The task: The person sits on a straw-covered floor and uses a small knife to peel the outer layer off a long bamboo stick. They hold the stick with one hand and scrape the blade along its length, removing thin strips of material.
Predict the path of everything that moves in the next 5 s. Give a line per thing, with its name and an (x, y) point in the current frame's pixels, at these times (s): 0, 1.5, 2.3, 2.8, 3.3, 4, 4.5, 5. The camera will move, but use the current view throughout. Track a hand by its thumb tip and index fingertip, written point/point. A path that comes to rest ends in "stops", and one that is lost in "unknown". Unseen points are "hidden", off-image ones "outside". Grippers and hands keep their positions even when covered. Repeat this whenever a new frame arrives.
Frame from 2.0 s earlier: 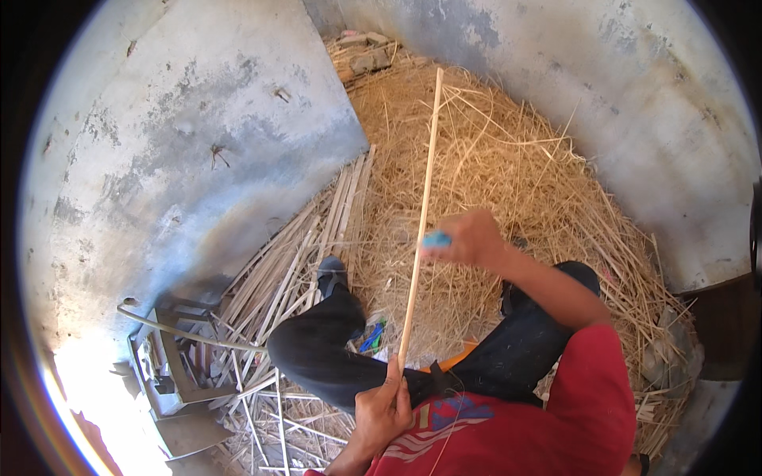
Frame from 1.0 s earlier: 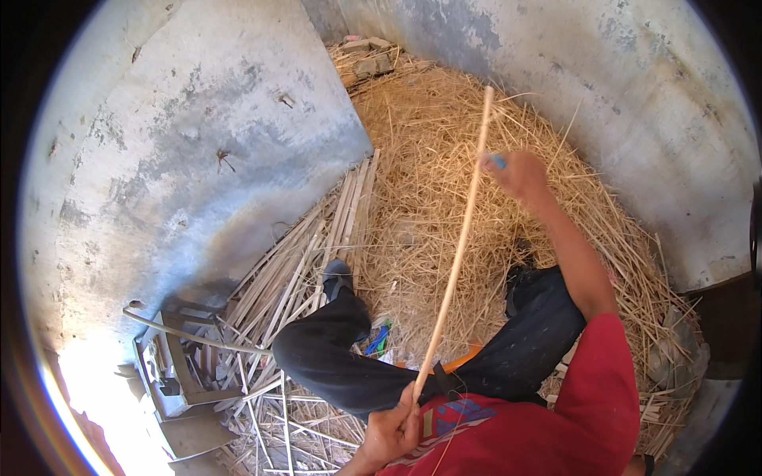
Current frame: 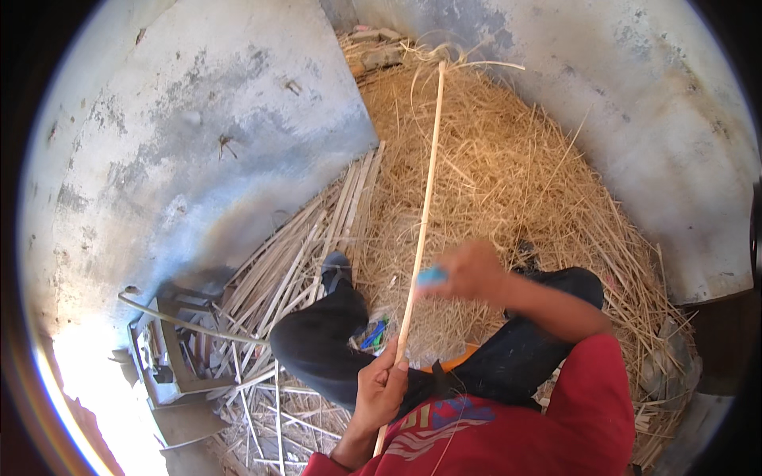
long bamboo stick: (420, 250) (427, 259) (447, 257) (421, 246) (421, 247) (438, 256) stops
small blue utility knife: (432, 276) (449, 217) (439, 246) (433, 265) (431, 287) (465, 187) (467, 177) (463, 191)
left hand: (407, 364)/(402, 336) (407, 380)/(405, 353) (413, 384)/(406, 360) (408, 344)/(397, 319) (407, 357)/(397, 330) (411, 369)/(401, 341) (411, 375)/(401, 346) (414, 383)/(402, 353)
right hand: (425, 280)/(452, 259) (431, 237)/(457, 233) (489, 164)/(501, 190) (419, 292)/(451, 270) (421, 288)/(451, 266) (437, 222)/(459, 217) (438, 212)/(474, 206) (449, 193)/(479, 199)

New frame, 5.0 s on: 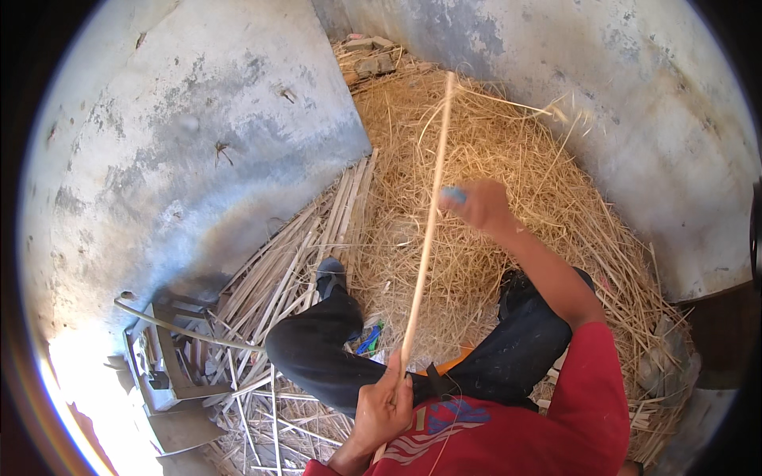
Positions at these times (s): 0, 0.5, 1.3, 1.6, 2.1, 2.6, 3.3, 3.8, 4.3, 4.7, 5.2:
long bamboo stick: (426, 256) (475, 271) (394, 244) (410, 242) (415, 238) (412, 245) (422, 252) (422, 252) (418, 270) (415, 263) (411, 259)
small blue utility knife: (454, 195) (522, 139) (420, 283) (426, 284) (432, 249) (429, 263) (440, 233) (441, 231) (462, 207) (434, 245) (422, 292)
left hand: (410, 383)/(397, 354) (418, 421)/(415, 393) (394, 337)/(382, 312) (402, 334)/(393, 309) (405, 337)/(392, 309) (400, 357)/(391, 328) (405, 369)/(397, 342) (405, 386)/(395, 358) (399, 392)/(390, 366) (400, 350)/(396, 326) (401, 353)/(391, 330)
right hand: (440, 198)/(470, 203) (502, 130)/(514, 154) (413, 303)/(440, 277) (417, 289)/(449, 267) (417, 265)/(455, 243) (414, 292)/(447, 262) (427, 249)/(458, 238) (433, 229)/(457, 217) (448, 216)/(472, 222) (415, 274)/(449, 260) (413, 298)/(441, 277)

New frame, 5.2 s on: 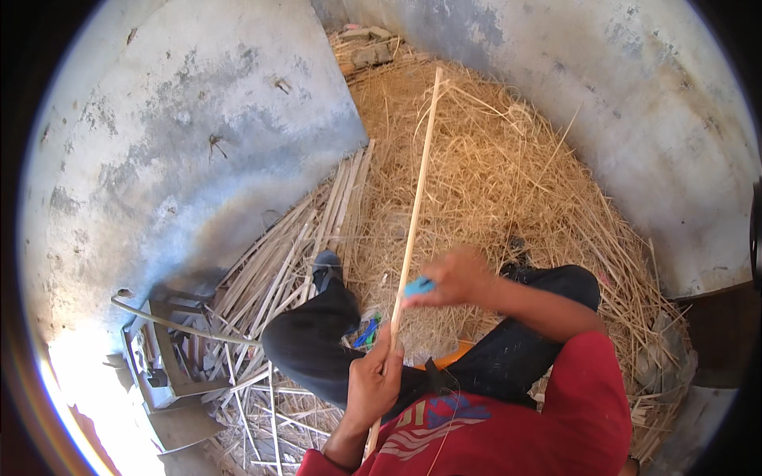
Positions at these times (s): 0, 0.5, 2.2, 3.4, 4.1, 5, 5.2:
long bamboo stick: (408, 253) (399, 252) (408, 250) (424, 257) (433, 268) (408, 252) (422, 259)
small blue utility knife: (419, 287) (417, 269) (423, 273) (456, 180) (506, 167) (423, 268) (444, 212)
left hand: (398, 350)/(388, 326) (394, 349)/(381, 322) (398, 358)/(386, 330) (403, 390)/(392, 360) (403, 391)/(393, 366) (401, 358)/(398, 333) (408, 364)/(407, 338)
right hand: (410, 293)/(438, 271) (404, 277)/(437, 257) (409, 294)/(445, 263) (442, 184)/(468, 192) (491, 147)/(504, 173) (411, 284)/(441, 260) (425, 234)/(456, 229)

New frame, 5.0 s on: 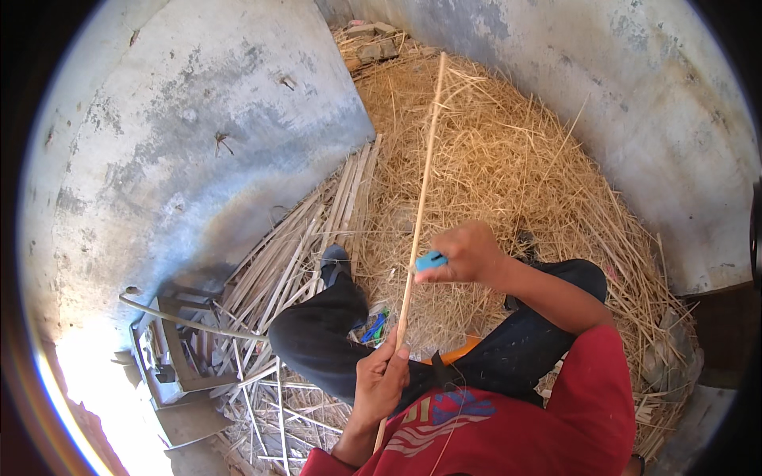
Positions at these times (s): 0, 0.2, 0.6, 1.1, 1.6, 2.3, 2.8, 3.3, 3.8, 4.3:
long bamboo stick: (416, 244) (430, 252) (438, 249) (467, 261) (485, 277) (414, 239) (424, 234) (427, 228) (440, 249) (459, 250)
small blue utility knife: (431, 261) (452, 204) (462, 193) (508, 134) (539, 136) (428, 276) (448, 215) (443, 224) (470, 173) (491, 147)
left hand: (407, 352)/(405, 326) (414, 358)/(414, 332) (418, 367)/(415, 339) (424, 405)/(423, 379) (427, 410)/(428, 384) (396, 338)/(403, 317) (405, 343)/(403, 320) (408, 349)/(406, 325) (407, 390)/(403, 365) (415, 407)/(416, 381)
right hand: (419, 276)/(449, 253) (433, 226)/(465, 222) (447, 203)/(478, 198) (489, 133)/(511, 152) (530, 121)/(544, 150) (419, 291)/(448, 267) (424, 250)/(455, 233) (434, 233)/(465, 217) (451, 193)/(476, 194) (476, 148)/(502, 159)

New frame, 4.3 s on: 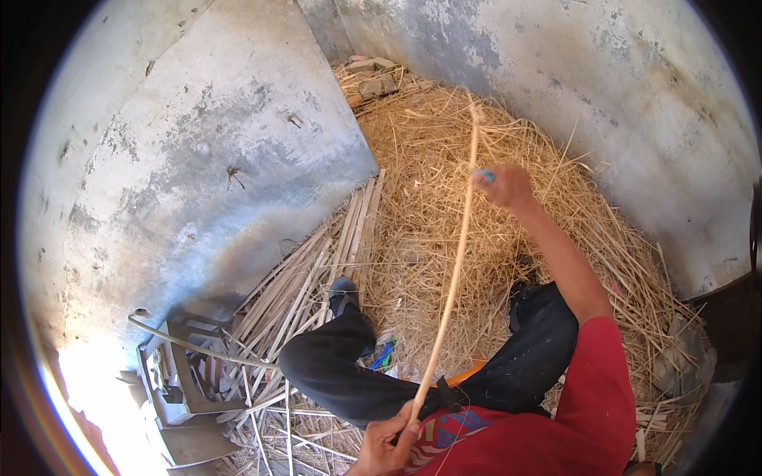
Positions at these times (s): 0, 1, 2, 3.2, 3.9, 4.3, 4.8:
long bamboo stick: (457, 274) (418, 267) (431, 263) (490, 270) (464, 268) (412, 268) (420, 275)
small blue utility knife: (486, 176) (492, 217) (448, 266) (532, 146) (539, 162) (424, 311) (440, 250)
left hand: (420, 421)/(421, 397) (405, 349)/(408, 330) (411, 351)/(429, 338) (426, 417)/(438, 401) (421, 394)/(427, 374) (403, 349)/(408, 329) (409, 363)/(408, 345)
right hand: (472, 179)/(497, 187) (475, 220)/(491, 221) (435, 289)/(469, 270) (520, 144)/(531, 153) (540, 131)/(545, 169) (417, 321)/(443, 295) (423, 281)/(454, 267)

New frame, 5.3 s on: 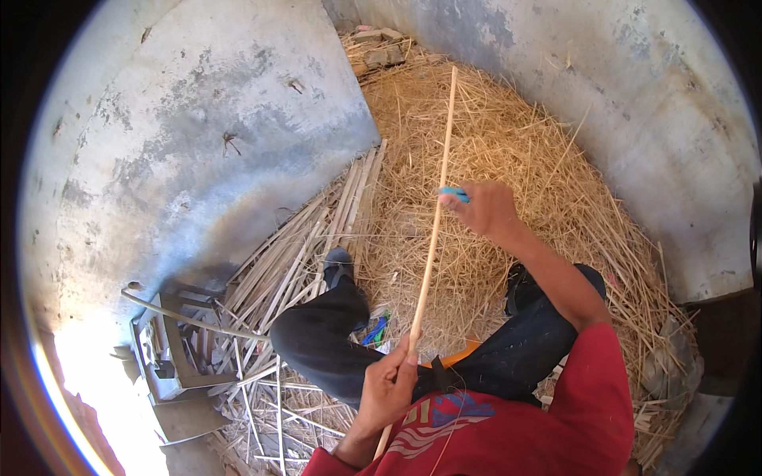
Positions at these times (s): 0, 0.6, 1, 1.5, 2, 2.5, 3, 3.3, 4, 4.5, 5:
long bamboo stick: (431, 252) (417, 242) (422, 243) (411, 256) (417, 251) (416, 247) (422, 249) (419, 243) (423, 243) (435, 247) (465, 270)
small blue utility knife: (455, 194) (430, 247) (442, 222) (422, 273) (436, 247) (423, 286) (446, 218) (434, 253) (451, 210) (461, 193) (537, 136)
left hand: (410, 355)/(413, 332) (402, 348)/(400, 326) (404, 353)/(400, 328) (400, 355)/(395, 331) (403, 353)/(398, 333) (403, 355)/(397, 332) (404, 360)/(400, 336) (402, 352)/(399, 326) (404, 352)/(401, 328) (407, 372)/(403, 347) (396, 413)/(394, 394)
right hand: (434, 218)/(468, 218) (421, 253)/(454, 239) (426, 250)/(454, 241) (415, 286)/(446, 272) (419, 281)/(451, 260) (417, 288)/(445, 268) (425, 253)/(457, 240) (421, 270)/(456, 254) (430, 237)/(460, 233) (443, 212)/(477, 214) (519, 125)/(538, 151)

